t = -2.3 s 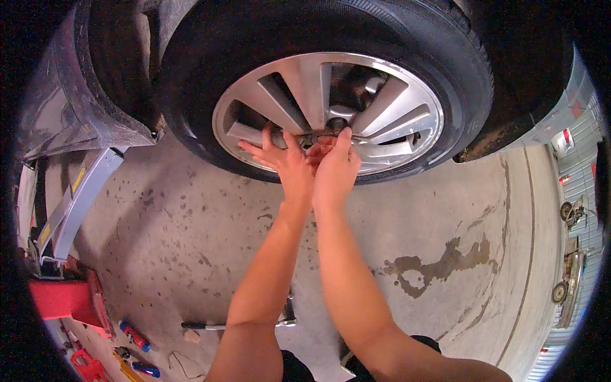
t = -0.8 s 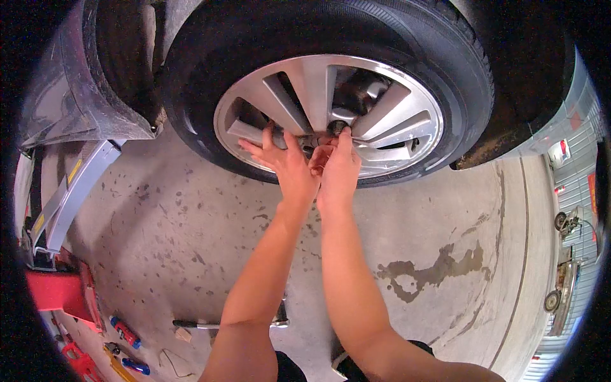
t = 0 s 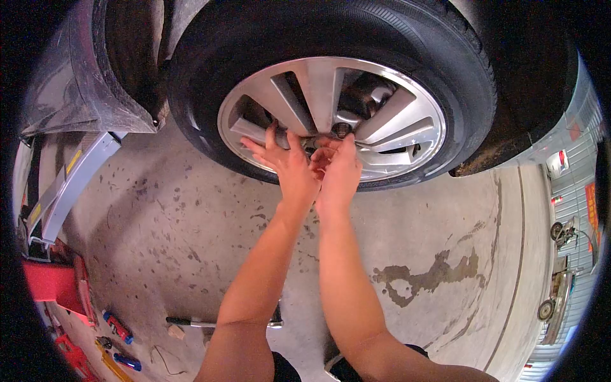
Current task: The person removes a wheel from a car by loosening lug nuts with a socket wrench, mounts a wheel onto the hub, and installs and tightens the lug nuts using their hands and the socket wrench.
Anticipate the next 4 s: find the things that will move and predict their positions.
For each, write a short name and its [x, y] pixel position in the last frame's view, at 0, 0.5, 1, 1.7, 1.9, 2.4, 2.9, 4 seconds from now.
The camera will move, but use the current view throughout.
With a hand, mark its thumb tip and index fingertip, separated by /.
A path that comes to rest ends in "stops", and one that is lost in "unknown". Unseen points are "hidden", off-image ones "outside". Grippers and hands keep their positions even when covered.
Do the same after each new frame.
chrome lug nut: hidden hidden hidden hidden [278, 293] [278, 289] [340, 196] [342, 163]
left hand: [315, 151]/[290, 130] [312, 154]/[290, 128] [317, 152]/[291, 128] [329, 150]/[291, 125] [339, 153]/[292, 125] [338, 155]/[289, 127] [336, 152]/[284, 128] [332, 151]/[284, 128]
right hand: [348, 133]/[325, 147] [349, 132]/[330, 145] [348, 130]/[332, 145] [353, 147]/[341, 158] [298, 226]/[295, 234] [274, 296]/[282, 288] [338, 193]/[333, 193] [342, 158]/[339, 162]

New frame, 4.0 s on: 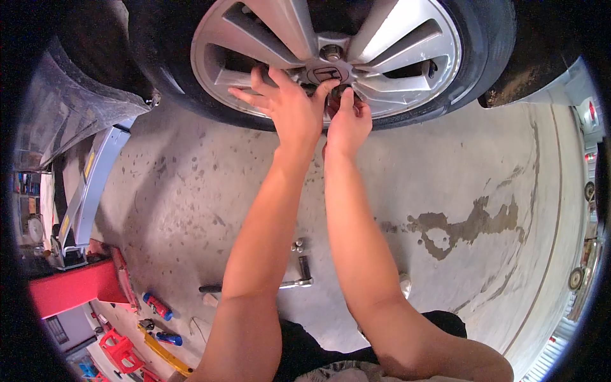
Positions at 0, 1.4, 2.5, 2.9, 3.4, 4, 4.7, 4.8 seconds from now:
right hand: [347, 90]/[346, 96] [352, 96]/[333, 96] [346, 94]/[341, 96] [349, 93]/[342, 96] [349, 92]/[337, 96] [349, 89]/[344, 93] [354, 90]/[343, 90] [352, 92]/[338, 95]

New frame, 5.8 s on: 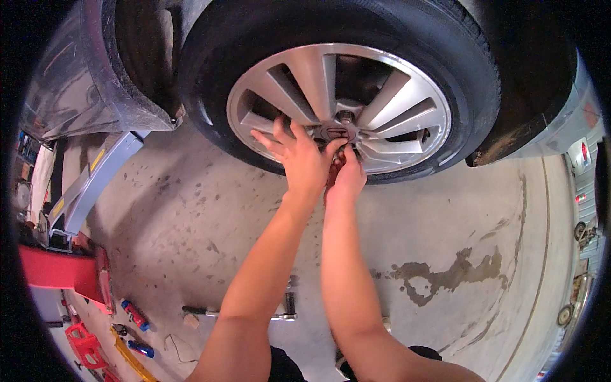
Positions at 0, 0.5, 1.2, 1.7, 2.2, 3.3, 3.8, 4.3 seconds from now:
chrome lug nut: hidden [288, 281] [291, 272] [308, 243] [356, 177] [363, 141] stops
chrome lug nut: hidden [281, 284] [286, 272] [302, 241] [304, 215] [305, 243] [303, 240] [304, 246]
chrome lug nut: hidden [287, 286] [290, 274] [306, 246] [312, 239] stops
left hand: [342, 141]/[291, 124] [290, 173]/[270, 157] [288, 274]/[290, 264] [305, 240]/[301, 234] [312, 214]/[310, 206] [305, 247]/[306, 230] [298, 244]/[302, 237] [303, 245]/[296, 231]
right hand: [351, 145]/[344, 149] [302, 215]/[301, 218] [295, 274]/[298, 259] [311, 251]/[312, 241] [354, 175]/[361, 175] [377, 137]/[365, 136] [376, 139]/[358, 141] [373, 137]/[356, 140]

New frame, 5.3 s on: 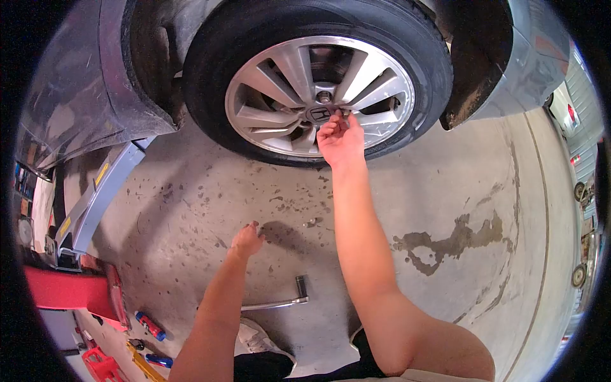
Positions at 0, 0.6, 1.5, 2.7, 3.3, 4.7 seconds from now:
left hand: [263, 237]/[255, 225] [288, 158]/[285, 149] [274, 122]/[292, 134] [276, 126]/[291, 134] [278, 126]/[291, 136] [307, 229]/[305, 218]

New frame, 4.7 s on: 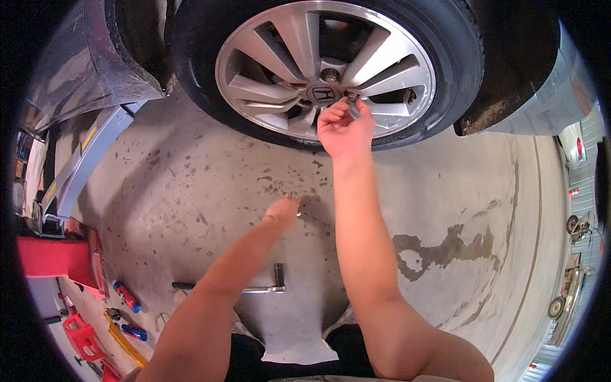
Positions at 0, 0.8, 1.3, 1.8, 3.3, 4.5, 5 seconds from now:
chrome lug nut: [297, 212] [286, 121] [286, 91] [288, 90] [279, 86] stops
left hand: [293, 215]/[293, 203] [290, 116]/[294, 122] [290, 95]/[286, 91] [267, 96]/[271, 89] [250, 111]/[239, 88] [263, 130]/[254, 87] [266, 137]/[265, 95]
right hand: [357, 101]/[347, 102] [305, 119]/[297, 123] [303, 88]/[300, 88] [303, 91]/[295, 92] [306, 94]/[291, 88] [303, 93]/[291, 86] [305, 88]/[295, 89]

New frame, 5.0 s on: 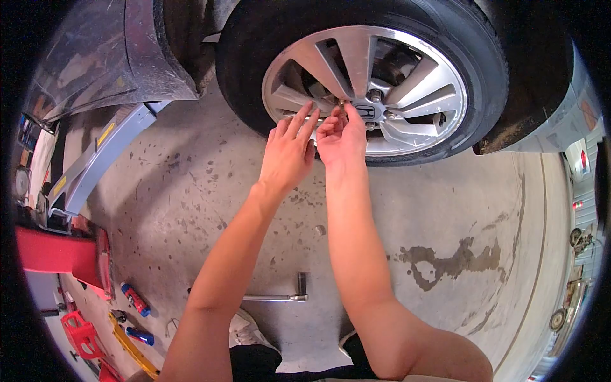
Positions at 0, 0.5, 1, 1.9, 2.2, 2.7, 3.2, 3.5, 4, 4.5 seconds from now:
chrome lug nut: [321, 230] [321, 230] [321, 230] [321, 230] [321, 230] [321, 230] [321, 230] [321, 230] [314, 231] [345, 152]
left hand: [308, 149]/[313, 108] [309, 150]/[309, 109] [309, 151]/[303, 104] [314, 148]/[304, 102] [314, 150]/[304, 104] [314, 154]/[302, 106] [312, 158]/[303, 106] [306, 159]/[300, 106] [302, 156]/[300, 106] [302, 162]/[298, 112]
right hand: [348, 104]/[339, 104] [353, 106]/[340, 108] [351, 109]/[337, 107] [352, 109]/[340, 107] [350, 109]/[339, 107] [345, 108]/[339, 103] [346, 105]/[338, 108] [347, 100]/[338, 108] [313, 223]/[326, 214] [339, 152]/[345, 155]

